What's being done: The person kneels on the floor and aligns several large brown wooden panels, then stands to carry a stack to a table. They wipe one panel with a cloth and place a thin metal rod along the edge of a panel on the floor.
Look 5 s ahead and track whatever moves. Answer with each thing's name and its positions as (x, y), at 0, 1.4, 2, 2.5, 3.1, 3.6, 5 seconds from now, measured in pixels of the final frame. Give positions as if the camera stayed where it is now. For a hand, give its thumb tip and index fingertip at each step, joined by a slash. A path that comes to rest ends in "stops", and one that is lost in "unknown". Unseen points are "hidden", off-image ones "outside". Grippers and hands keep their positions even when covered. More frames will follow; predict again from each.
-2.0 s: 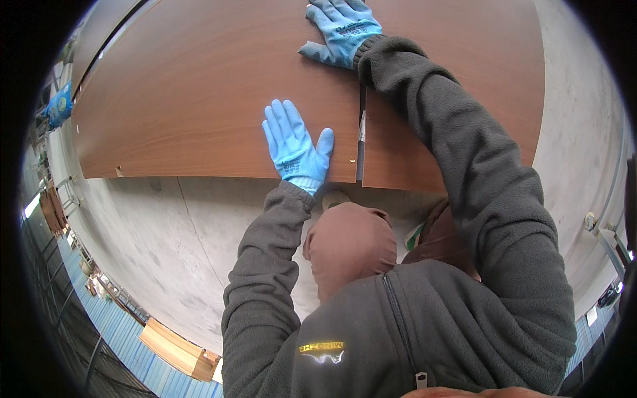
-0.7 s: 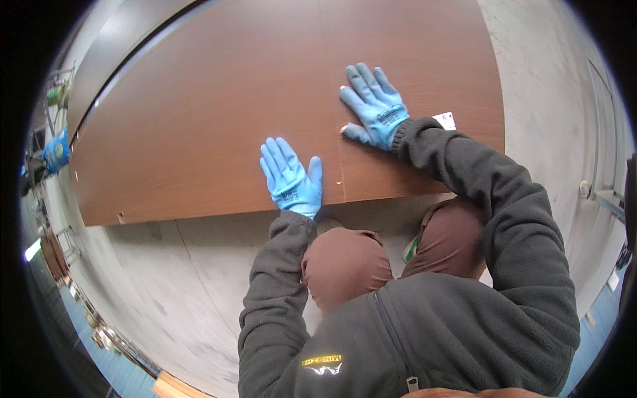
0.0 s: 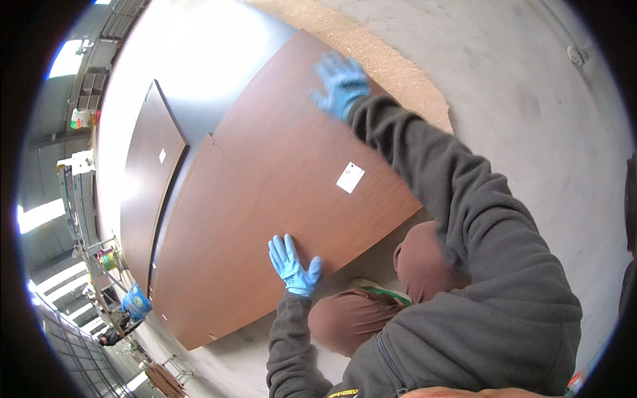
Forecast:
short brown panel with white label: (314, 149) (330, 148) (316, 155) (341, 142) (323, 144) (313, 154) (313, 154)
left hand: (319, 258)/(283, 240) (270, 288)/(279, 302) (262, 289)/(270, 307) (268, 206)/(240, 204) (314, 177)/(285, 162) (280, 270)/(255, 272) (282, 302)/(288, 295)
right hand: (311, 97)/(318, 69) (341, 56)/(343, 46) (347, 54)/(353, 42) (447, 171)/(447, 156) (450, 169)/(450, 148) (390, 197)/(381, 174) (390, 201)/(381, 176)

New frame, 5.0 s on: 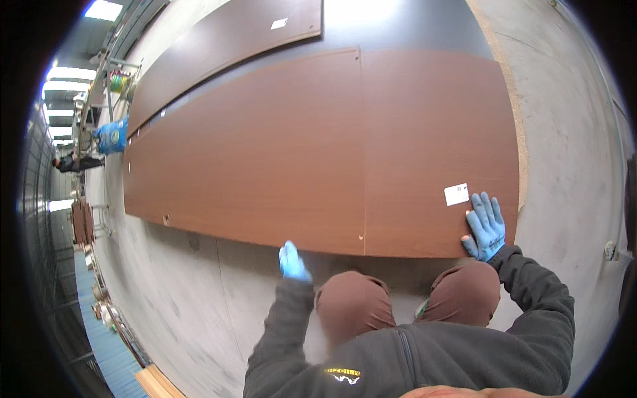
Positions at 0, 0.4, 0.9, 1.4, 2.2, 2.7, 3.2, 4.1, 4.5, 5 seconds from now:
left hand: (286, 244)/(289, 240) (354, 310)/(332, 286) (344, 362)/(323, 341) outside (126, 342)/(130, 340) (142, 338)/(147, 338) (104, 288)/(107, 288) (82, 240)/(87, 241) (83, 234)/(85, 234) (83, 242)/(87, 241)
right hand: (466, 236)/(472, 212) (464, 236)/(470, 217) (433, 283)/(429, 283) unknown

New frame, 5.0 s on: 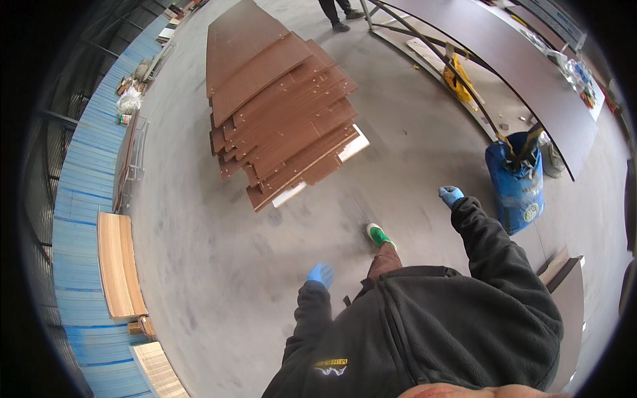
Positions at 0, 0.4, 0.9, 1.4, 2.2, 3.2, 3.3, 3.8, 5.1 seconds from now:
left hand: (318, 262)/(328, 264) (293, 188)/(304, 192) (270, 136)/(276, 139) (223, 139)/(219, 148) (220, 134)/(224, 146) (295, 50)/(305, 49) (296, 49)/(306, 48) (289, 37)/(296, 42) (273, 28)/(278, 27)
right hand: (438, 189)/(438, 193) (403, 158)/(405, 162) (363, 87)/(365, 90) (310, 52)/(320, 55) (304, 49)/(314, 57) (326, 37)/(328, 43) (327, 37)/(329, 43) (322, 29)/(323, 34) (269, 26)/(271, 30)

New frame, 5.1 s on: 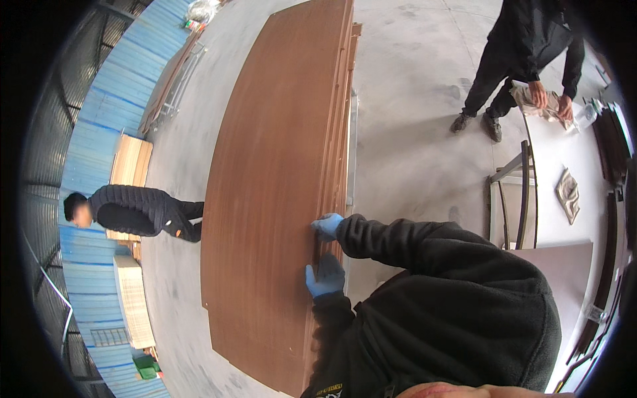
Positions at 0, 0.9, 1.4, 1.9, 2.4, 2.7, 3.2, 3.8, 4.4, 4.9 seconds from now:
long brown panel with small fittings: (271, 154) (274, 202) (276, 210) (270, 220) (265, 236) (259, 231) (269, 221) (262, 242) (266, 252) (257, 268)
plain squarish brown wooden panel: (254, 358) (254, 358) (254, 358) (254, 358) (254, 358) (254, 358) (271, 350) (277, 355) stops
left hand: (307, 267)/(321, 257) (304, 354)/(314, 345) (288, 356)/(296, 348) (280, 344)/(289, 344) (273, 347)/(281, 346) (274, 347)/(281, 345) (277, 347)/(284, 345) (284, 350)/(292, 341) (292, 344)/(301, 335) (292, 345)/(302, 336)
right hand: (311, 225)/(315, 228) (317, 205)/(322, 207) (316, 207)/(320, 208) (311, 210)/(317, 217) (314, 270)/(326, 276) (311, 272)/(320, 278) (345, 320)/(350, 319) (349, 371)/(355, 364) (332, 368)/(334, 364) (332, 380)/(334, 376)

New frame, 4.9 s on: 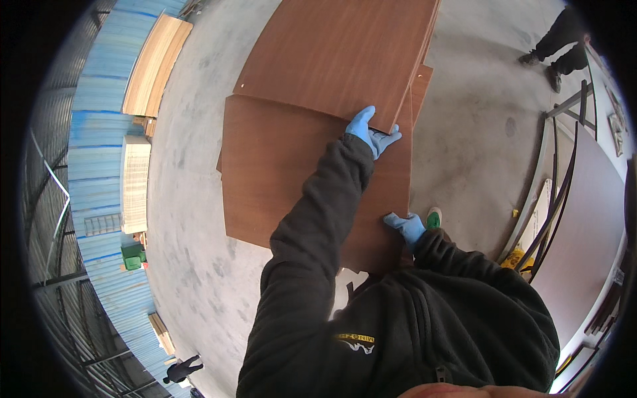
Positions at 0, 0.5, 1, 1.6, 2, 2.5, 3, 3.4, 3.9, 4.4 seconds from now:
long brown panel with small fittings: (348, 25) outside stops
plain squarish brown wooden panel: (309, 179) (307, 195) (294, 195) (286, 228) (278, 247) (228, 268) (217, 260) (241, 252) (371, 301) (426, 258)
left hand: (371, 108)/(380, 111) (241, 174)/(236, 170) (220, 195)/(224, 205) (203, 226)/(210, 235) (205, 268)/(217, 267) (251, 289)/(268, 278) (247, 291)/(262, 281) (218, 280)/(234, 271) (226, 261)/(248, 247) (258, 195)/(269, 192)
right hand: (387, 215)/(385, 216) (391, 212)/(390, 211) (379, 238)/(383, 235) (352, 291)/(355, 284) (338, 316)/(344, 306) (205, 333)/(212, 326) (187, 316)/(193, 310) (231, 336)/(249, 327) (412, 382)/(423, 365) (491, 326)/(488, 317)

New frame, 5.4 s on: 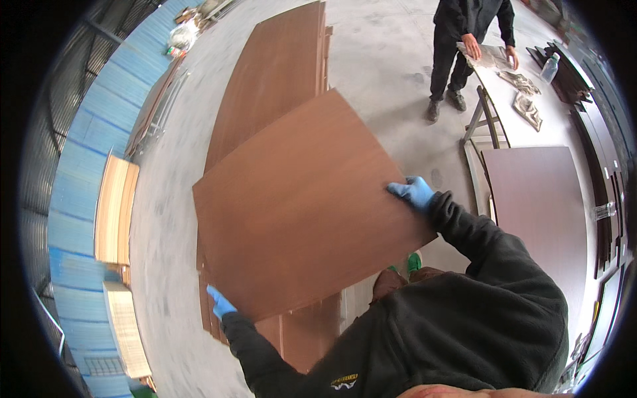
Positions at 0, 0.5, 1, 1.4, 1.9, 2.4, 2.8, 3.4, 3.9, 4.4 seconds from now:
plain squarish brown wooden panel: (304, 209) (332, 143) (438, 98) (463, 104) (464, 99) (476, 88) (498, 80) (507, 86) (509, 83) (511, 78)
left hand: (208, 284)/(220, 295) (208, 193)/(211, 205) (312, 73)/(311, 95) (366, 57)/(364, 75) (388, 44)/(382, 61) (409, 32)/(404, 48) (443, 25)/(436, 37) (469, 33)/(466, 36) (473, 52)/(470, 63) (473, 40)/(472, 54)
right hand: (389, 185)/(389, 189) (415, 155)/(416, 162) (502, 146)/(496, 151) (513, 166)/(506, 171) (506, 162)/(499, 166) (511, 149)/(505, 152) (525, 133)/(519, 136) (515, 116)/(510, 122) (514, 112)/(509, 131) (520, 121)/(511, 123)

